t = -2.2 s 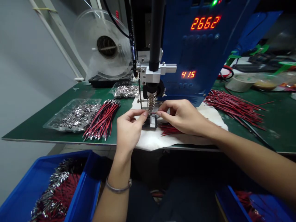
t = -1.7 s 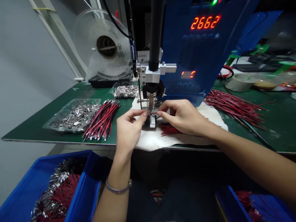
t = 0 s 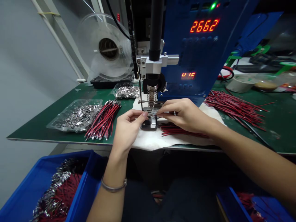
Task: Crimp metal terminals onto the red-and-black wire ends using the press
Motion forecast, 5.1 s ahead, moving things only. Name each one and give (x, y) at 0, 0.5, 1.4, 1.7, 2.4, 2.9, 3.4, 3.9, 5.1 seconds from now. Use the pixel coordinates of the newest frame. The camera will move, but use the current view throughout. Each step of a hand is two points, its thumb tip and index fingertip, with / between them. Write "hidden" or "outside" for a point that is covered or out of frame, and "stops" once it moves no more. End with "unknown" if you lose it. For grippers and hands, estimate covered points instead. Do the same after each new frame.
red-and-black wire pair: (158, 115) (158, 115) (158, 115) (158, 115) (158, 115) (158, 115) (162, 127) (117, 119) hidden
small metal terminal: (150, 115) (149, 115) (148, 115) (148, 115) (148, 115) (148, 115) (148, 121) (114, 94) hidden
left hand: (148, 113)/(146, 115) (145, 111)/(145, 115) (143, 110)/(144, 117) (142, 110)/(144, 118) (141, 110)/(142, 119) (141, 109)/(141, 120) (162, 138)/(164, 137) (119, 118)/(119, 120) (90, 114)/(83, 114)
right hand: (161, 116)/(156, 118) (161, 115)/(156, 117) (161, 116)/(156, 117) (161, 116)/(156, 117) (161, 115)/(156, 116) (162, 116)/(157, 118) (164, 127)/(157, 126) (172, 130)/(168, 124) outside/(146, 198)

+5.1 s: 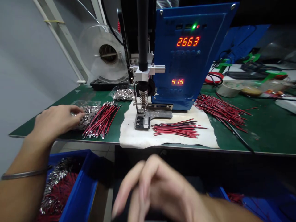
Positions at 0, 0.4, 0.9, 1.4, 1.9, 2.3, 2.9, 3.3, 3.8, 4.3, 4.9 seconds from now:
red-and-black wire pair: hidden hidden (163, 119) (163, 119) (163, 119) (161, 119) (153, 115) (152, 115) stops
small metal terminal: hidden hidden (82, 104) (138, 105) (143, 114) stops
left hand: (88, 114)/(82, 114) (88, 119)/(85, 118) (83, 104)/(80, 104) (138, 107)/(137, 106) (141, 115)/(141, 112) (144, 115)/(144, 113) (143, 115)/(143, 114) stops
right hand: (151, 212)/(132, 185) (172, 124)/(168, 125) (172, 122)/(170, 124) (170, 122)/(170, 123) (168, 123)/(170, 125) (165, 121)/(166, 122) (152, 116)/(154, 117) (152, 115)/(153, 117) stops

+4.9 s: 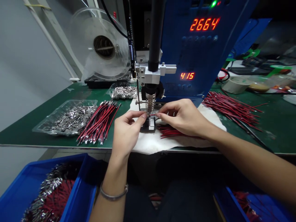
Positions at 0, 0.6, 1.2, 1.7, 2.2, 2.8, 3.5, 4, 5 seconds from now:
red-and-black wire pair: (156, 115) (156, 115) (156, 115) (157, 115) (157, 115) (157, 115) (157, 115) (157, 115) (150, 130)
small metal terminal: (148, 115) (149, 115) (149, 115) (148, 115) (148, 115) (147, 115) (146, 115) (146, 115) (134, 123)
left hand: (147, 114)/(146, 114) (148, 115)/(146, 114) (148, 114)/(146, 114) (148, 114)/(146, 115) (148, 113)/(146, 115) (143, 111)/(141, 115) (140, 110)/(141, 114) (140, 110)/(141, 114) (159, 136)/(161, 134)
right hand: (159, 115)/(158, 119) (160, 115)/(157, 118) (159, 115)/(157, 118) (158, 118)/(155, 118) (159, 116)/(154, 118) (159, 116)/(155, 119) (159, 117)/(155, 118) (159, 116)/(154, 118) (154, 132)/(145, 131)

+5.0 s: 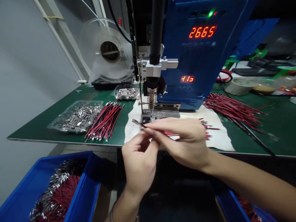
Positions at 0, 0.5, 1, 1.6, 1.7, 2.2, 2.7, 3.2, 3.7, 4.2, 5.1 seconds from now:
red-and-black wire pair: hidden hidden (170, 126) (166, 115) (166, 114) (158, 115) stops
small metal terminal: hidden hidden hidden hidden hidden (87, 112) (115, 112) (149, 112) (151, 115) stops
right hand: (154, 131)/(146, 129) (174, 126)/(172, 127) (170, 127)/(169, 131) (170, 113)/(169, 116) (169, 113)/(168, 116) (160, 116)/(157, 118) stops

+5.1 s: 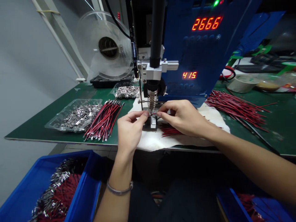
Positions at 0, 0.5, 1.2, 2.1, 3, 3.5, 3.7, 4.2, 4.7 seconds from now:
left hand: (149, 112)/(148, 112) (149, 112)/(148, 113) (149, 112)/(148, 113) (150, 112)/(149, 115) (136, 104)/(138, 120) (139, 107)/(138, 122) (139, 106)/(138, 122) (138, 106)/(138, 122) (139, 120)/(144, 126)
right hand: (160, 114)/(158, 117) (160, 114)/(158, 116) (159, 114)/(157, 116) (160, 115)/(156, 116) (161, 115)/(156, 117) (161, 115)/(156, 117) (161, 115)/(156, 117) (161, 116)/(156, 117) (165, 119)/(156, 121)

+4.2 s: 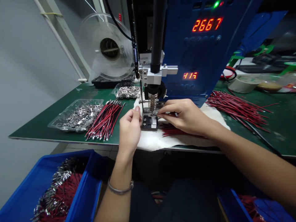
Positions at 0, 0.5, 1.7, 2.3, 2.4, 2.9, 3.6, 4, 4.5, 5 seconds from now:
red-and-black wire pair: (159, 115) (162, 118) (99, 114) hidden hidden hidden hidden hidden hidden hidden
red-and-black wire pair: hidden hidden hidden (169, 119) (169, 119) (169, 117) (164, 117) (159, 114) stops
small metal terminal: hidden hidden hidden hidden hidden (83, 107) (148, 108) (152, 113) stops
left hand: (138, 106)/(139, 122) (140, 120)/(145, 126) (100, 108)/(96, 114) (91, 120)/(88, 118) (91, 119)/(87, 119) (83, 109)/(81, 108) (147, 106)/(144, 107) (150, 111)/(149, 112) stops
right hand: (162, 116)/(157, 117) (166, 119)/(157, 121) (174, 124)/(171, 124) (174, 123)/(171, 125) (173, 123)/(171, 125) (174, 117)/(173, 120) (167, 118)/(163, 119) (162, 114)/(157, 116) (160, 114)/(159, 117) (160, 115)/(160, 118)

